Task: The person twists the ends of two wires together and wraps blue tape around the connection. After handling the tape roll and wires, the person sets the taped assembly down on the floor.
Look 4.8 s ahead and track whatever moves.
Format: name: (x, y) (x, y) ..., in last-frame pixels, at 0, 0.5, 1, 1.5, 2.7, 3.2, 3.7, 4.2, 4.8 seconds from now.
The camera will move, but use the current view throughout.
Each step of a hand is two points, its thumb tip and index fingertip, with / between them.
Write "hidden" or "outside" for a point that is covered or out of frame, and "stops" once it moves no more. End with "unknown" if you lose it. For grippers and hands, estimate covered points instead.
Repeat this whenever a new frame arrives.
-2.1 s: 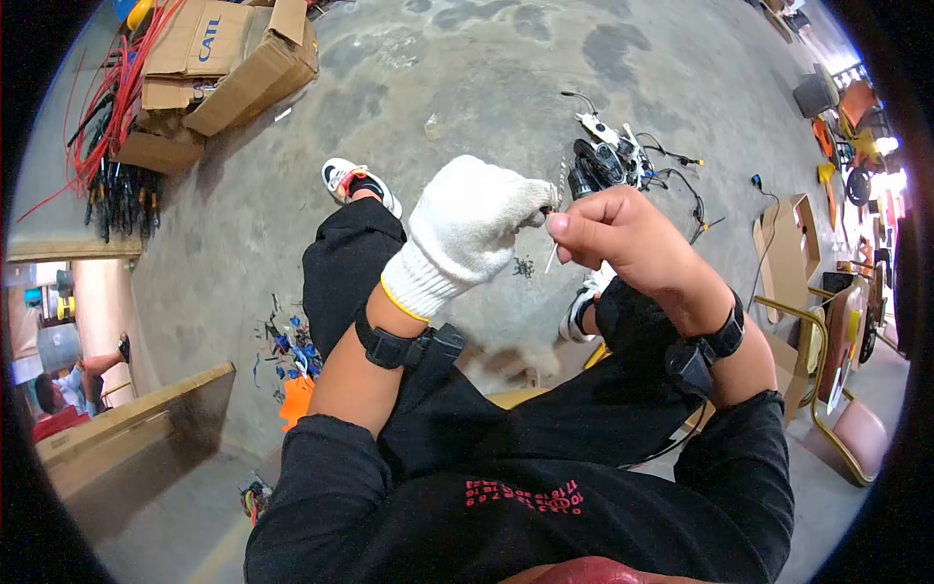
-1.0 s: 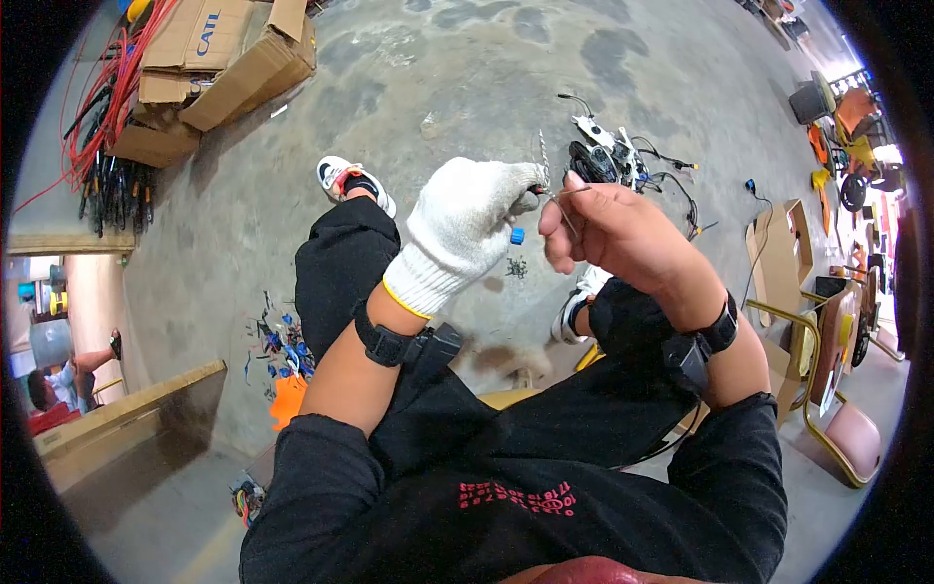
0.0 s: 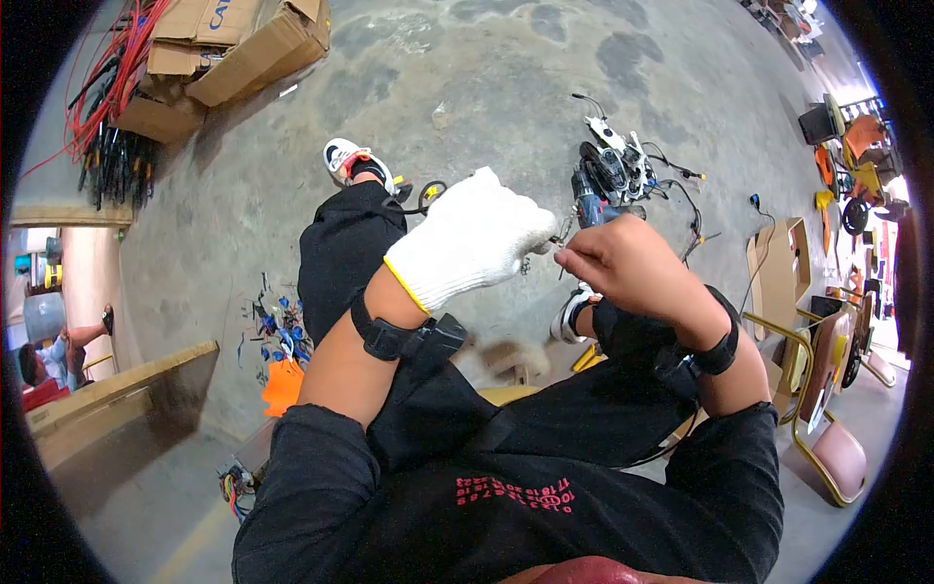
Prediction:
black cable with stripped wire ends and blue and yellow connectors: (556, 239) (556, 232) (563, 211) (561, 230) (564, 218) (565, 230) (540, 173) (560, 200) (558, 239)
left hand: (516, 240)/(531, 236) (518, 240)/(534, 235) (539, 218)/(558, 201) (521, 233)/(548, 223) (533, 226)/(555, 212) (529, 232)/(545, 227) (513, 203)/(539, 173) (538, 209)/(565, 191) (523, 235)/(535, 234)
right hand: (557, 261)/(582, 273) (566, 241)/(573, 268) (593, 201)/(584, 258) (566, 258)/(584, 273) (579, 231)/(585, 275) (593, 261)/(592, 259) (653, 137)/(577, 194) (600, 200)/(595, 260) (587, 264)/(585, 258)

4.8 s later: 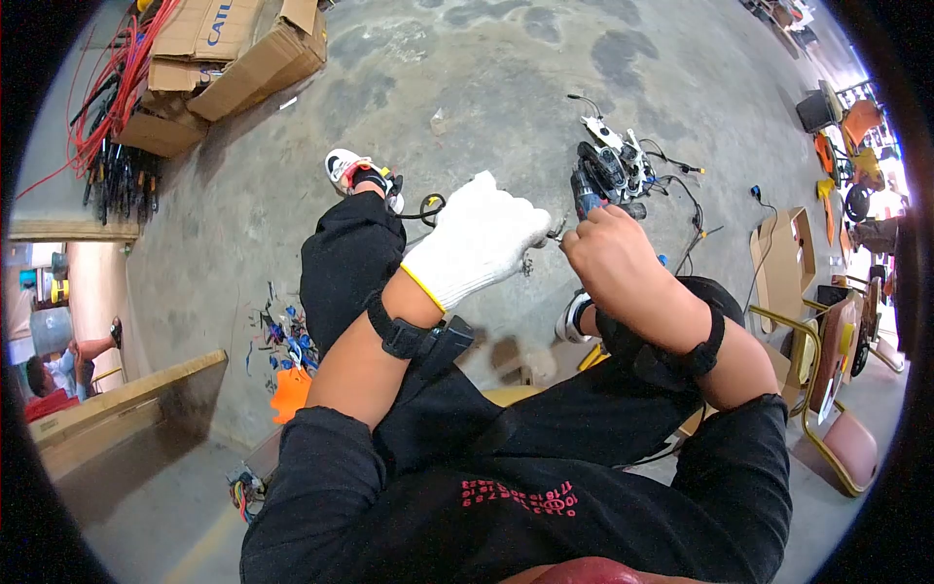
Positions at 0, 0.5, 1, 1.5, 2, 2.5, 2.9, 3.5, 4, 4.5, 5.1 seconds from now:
black cable with stripped wire ends and blue and yellow connectors: (553, 237) (540, 179) (543, 205) (530, 184) (553, 191) (562, 213) (563, 243) (547, 198) (555, 208) (556, 237) (548, 204)
left hand: (519, 234)/(530, 233) (505, 203)/(526, 181) (511, 217)/(524, 203) (513, 208)/(525, 199) (526, 206)/(551, 168) (531, 220)/(555, 209) (562, 242)/(555, 258) (525, 216)/(542, 192) (530, 220)/(547, 204) (536, 238)/(542, 243) (515, 216)/(548, 177)
right hand: (583, 260)/(581, 255) (573, 181)/(555, 201) (574, 215)/(573, 206) (590, 175)/(585, 174) (582, 171)/(555, 217) (577, 217)/(575, 249) (588, 253)/(593, 250) (605, 158)/(557, 247) (569, 214)/(571, 235) (573, 259)/(585, 246) (604, 175)/(555, 254)

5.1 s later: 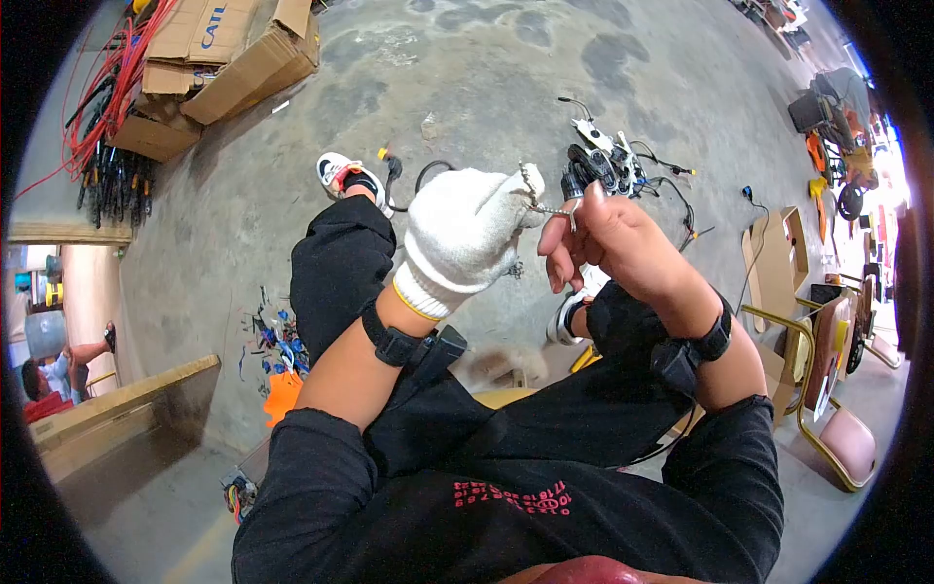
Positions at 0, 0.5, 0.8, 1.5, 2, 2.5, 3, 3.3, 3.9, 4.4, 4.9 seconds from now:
black cable with stripped wire ends and blue and yellow connectors: (534, 206) (547, 215) (542, 245) (518, 198) (522, 223) (531, 196) (527, 210) (537, 209) (539, 219) (518, 200) (556, 232)
left hand: (502, 218)/(534, 179) (519, 227)/(531, 213) (528, 248)/(523, 247) (519, 185)/(530, 200) (537, 204)/(545, 217) (540, 205)/(536, 206) (506, 212)/(534, 179) (509, 214)/(535, 185) (513, 226)/(521, 217) (526, 199)/(530, 202) (537, 184)/(557, 182)
right hand: (589, 176)/(542, 255) (559, 229)/(564, 244) (558, 264)/(573, 255) (551, 214)/(558, 161) (558, 203)/(565, 190) (573, 181)/(553, 220) (582, 200)/(547, 253) (569, 214)/(546, 244) (563, 237)/(568, 231) (575, 181)/(559, 155) (534, 210)/(508, 207)

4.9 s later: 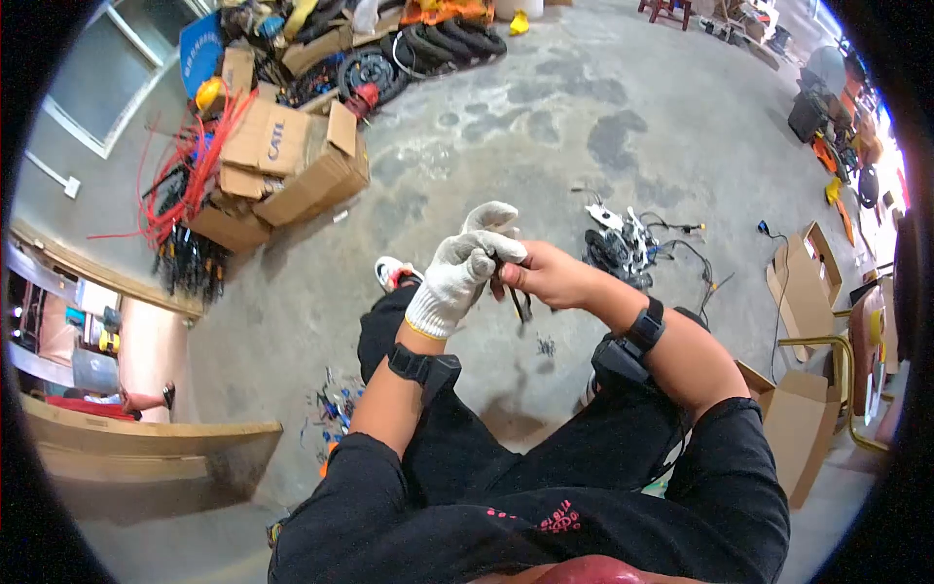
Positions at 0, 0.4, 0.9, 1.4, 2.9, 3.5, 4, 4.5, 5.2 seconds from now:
black cable with stripped wire ends and blue and yellow connectors: (514, 289) (552, 291) (575, 190) (548, 236) (558, 284) (552, 242) (548, 285) (568, 284) (558, 279)
left hand: (486, 259)/(511, 258) (496, 246)/(508, 237) (509, 169)/(502, 141) (525, 180)/(523, 161) (513, 214)/(509, 214) (515, 210)/(525, 253) (525, 243)/(532, 221) (522, 236)/(522, 252) (481, 190)/(492, 180)
right hand: (496, 277)/(488, 280) (517, 216)/(507, 223) (560, 184)/(557, 178) (534, 191)/(530, 185) (520, 227)/(525, 228) (534, 238)/(540, 236) (532, 244)/(530, 272) (527, 253)/(527, 258) (529, 240)/(529, 262)

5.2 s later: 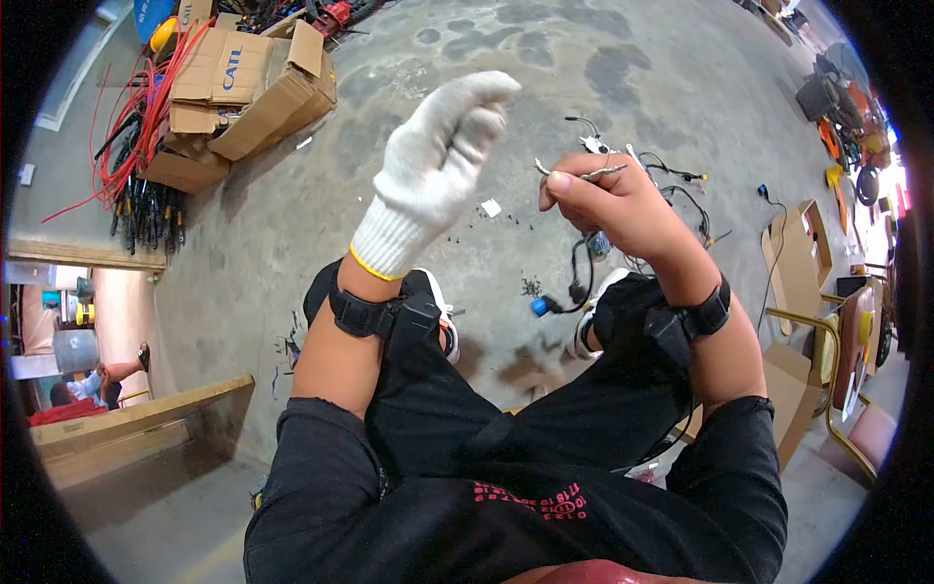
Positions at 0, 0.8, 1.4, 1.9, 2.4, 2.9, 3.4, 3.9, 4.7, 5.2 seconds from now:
black cable with stripped wire ends and blue and yellow connectors: (584, 238) (589, 257) (611, 257) (580, 252) (589, 249) (584, 235) (580, 235) (590, 261) (564, 251) (577, 246)
left hand: (487, 105)/(498, 93) (543, 219)/(543, 212) (534, 173)/(528, 197) (538, 184)/(547, 146) (537, 195)/(530, 194) (472, 107)/(503, 107) (529, 177)/(543, 152) (535, 181)/(529, 199) (512, 175)/(542, 139) (513, 165)/(523, 137)
right hand: (550, 180)/(543, 209) (561, 211)/(553, 244) (543, 188)/(544, 197) (556, 177)/(549, 215) (544, 192)/(538, 217) (547, 169)/(548, 187) (546, 178)/(538, 188) (540, 198)/(540, 196) (545, 183)/(534, 204) (548, 187)/(539, 209)

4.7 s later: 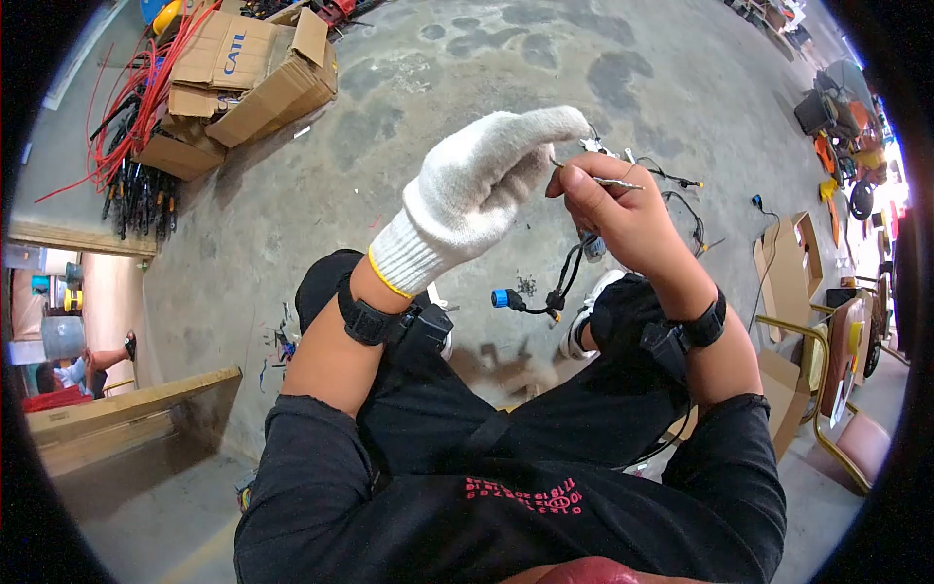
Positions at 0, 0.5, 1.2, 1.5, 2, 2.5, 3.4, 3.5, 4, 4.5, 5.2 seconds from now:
black cable with stripped wire ends and blue and yellow connectors: (579, 244) (593, 239) (531, 219) (527, 218) (530, 219) (519, 197) (548, 221) (560, 220) (580, 240) (580, 232) (595, 259)
left hand: (533, 166)/(566, 132) (534, 155)/(545, 129) (521, 86)/(511, 90) (543, 111)/(523, 111) (561, 77)/(557, 78) (400, 67)/(424, 32) (416, 36)/(458, 17) (438, 30)/(496, 29) (535, 151)/(565, 127) (535, 116)/(540, 105) (536, 140)/(536, 129)
right hand: (565, 176)/(551, 196) (568, 180)/(555, 202) (478, 218)/(510, 191) (501, 186)/(504, 171) (475, 224)/(504, 217) (460, 188)/(509, 172) (483, 195)/(520, 179) (493, 190)/(532, 169) (525, 198)/(523, 151) (545, 151)/(552, 143) (555, 158)/(551, 155)

